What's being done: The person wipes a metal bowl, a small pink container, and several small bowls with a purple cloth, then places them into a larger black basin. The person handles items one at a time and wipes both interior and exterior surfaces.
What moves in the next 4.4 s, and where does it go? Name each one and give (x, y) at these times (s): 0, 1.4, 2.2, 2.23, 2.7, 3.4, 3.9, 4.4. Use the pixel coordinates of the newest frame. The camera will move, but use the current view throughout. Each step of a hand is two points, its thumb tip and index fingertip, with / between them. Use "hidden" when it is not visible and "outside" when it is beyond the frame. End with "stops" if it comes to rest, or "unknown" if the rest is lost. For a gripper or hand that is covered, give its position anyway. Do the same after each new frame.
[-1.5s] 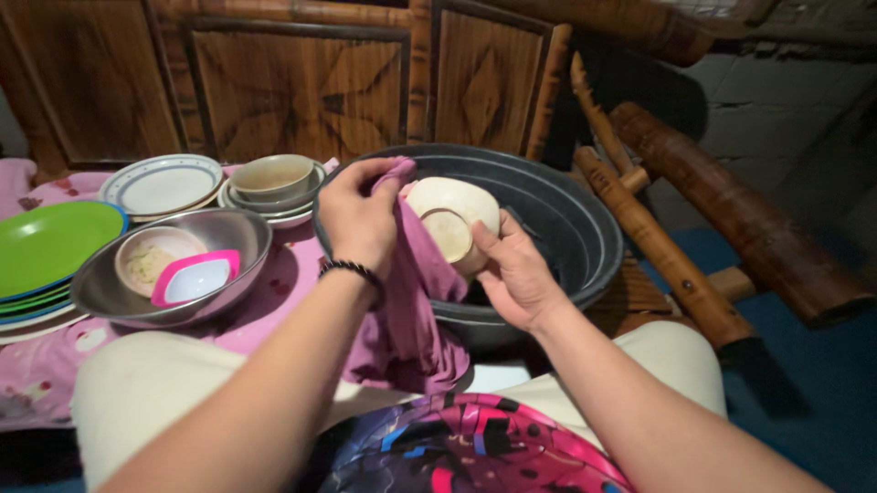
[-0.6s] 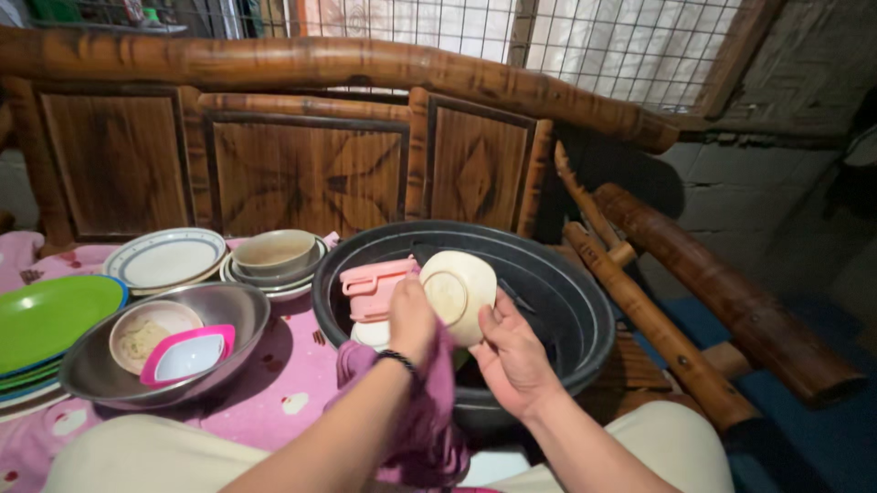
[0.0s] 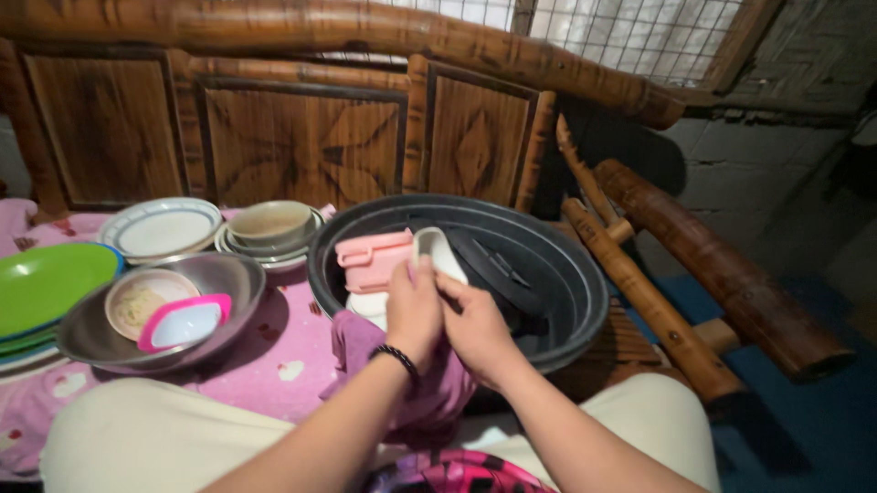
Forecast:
small white bowl with green leaf print: (438, 260) (489, 286) (490, 274) (492, 275) (468, 269) (472, 261) (486, 272) (457, 251)
purple cloth: (418, 377) (425, 382) (440, 377) (438, 377) (430, 382) (413, 346) (440, 377) (428, 381)
left hand: (423, 256)/(422, 263) (443, 246)/(439, 236) (513, 306)/(495, 264) (508, 306)/(490, 265) (518, 305)/(491, 261) (424, 250)/(438, 233) (483, 272)/(486, 246) (491, 289)/(501, 256)
right hand: (431, 294)/(420, 276) (548, 256)/(487, 251) (519, 264)/(474, 265) (521, 264)/(476, 263) (512, 261)/(465, 268) (509, 261)/(474, 253) (482, 284)/(471, 262) (474, 290)/(466, 263)

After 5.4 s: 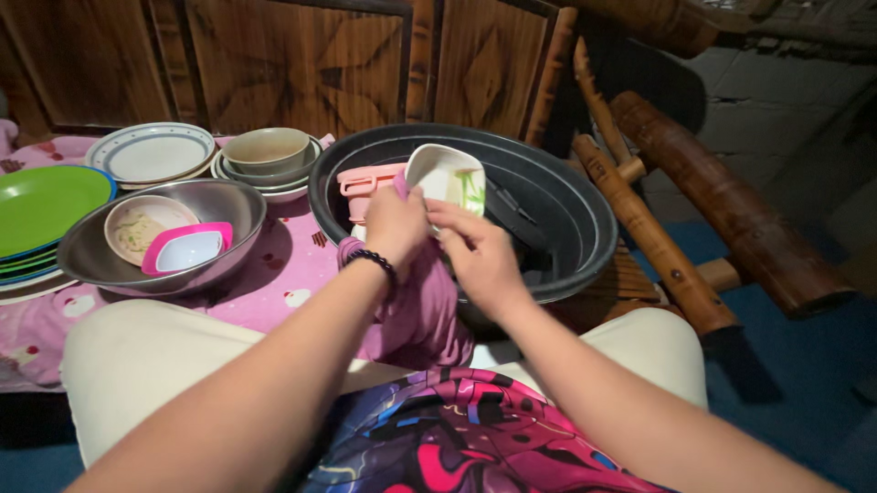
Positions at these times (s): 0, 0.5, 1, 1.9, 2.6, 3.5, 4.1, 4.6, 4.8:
small white bowl with green leaf print: (447, 183) (476, 213) (487, 208) (491, 209) (485, 216) (466, 206) (467, 206) (488, 222) (484, 219)
purple cloth: (414, 304) (413, 318) (420, 317) (436, 313) (436, 309) (428, 331) (440, 323) (428, 312) (426, 319)
left hand: (421, 183)/(410, 200) (457, 200)/(429, 179) (486, 240)/(475, 226) (488, 238)/(481, 218) (475, 233)/(472, 214) (518, 266)/(519, 225) (495, 235)/(484, 204) (451, 241)/(452, 228) (481, 242)/(474, 215)
right hand: (449, 229)/(439, 210) (528, 186)/(464, 189) (548, 180)/(476, 185) (536, 183)/(472, 187) (526, 182)/(465, 190) (536, 188)/(463, 207) (513, 184)/(445, 201) (535, 186)/(473, 190) (519, 190)/(462, 193)

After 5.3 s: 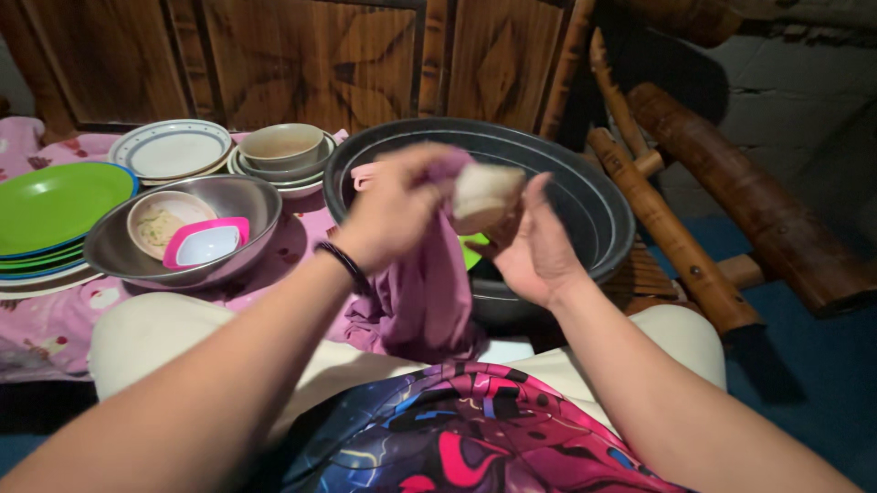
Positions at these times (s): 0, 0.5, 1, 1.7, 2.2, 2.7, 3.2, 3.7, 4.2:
small white bowl with green leaf print: (485, 197) (483, 199) (469, 191) (451, 181) (467, 209) (490, 193) (519, 198) (389, 168) (215, 185)
purple cloth: (422, 281) (435, 295) (443, 303) (438, 312) (417, 310) (438, 313) (428, 314) (401, 301) (401, 301)
left hand: (449, 188)/(463, 162) (475, 185)/(478, 167) (493, 225)/(494, 225) (478, 196)/(455, 205) (448, 178)/(444, 204) (522, 247)/(511, 225) (449, 191)/(435, 221) (342, 170)/(367, 164) (183, 176)/(201, 175)
right hand: (536, 180)/(484, 176) (486, 216)/(473, 193) (482, 224)/(475, 196) (457, 231)/(441, 216) (502, 190)/(483, 179) (549, 180)/(484, 189) (557, 192)/(530, 180) (422, 155)/(403, 156) (252, 188)/(255, 181)

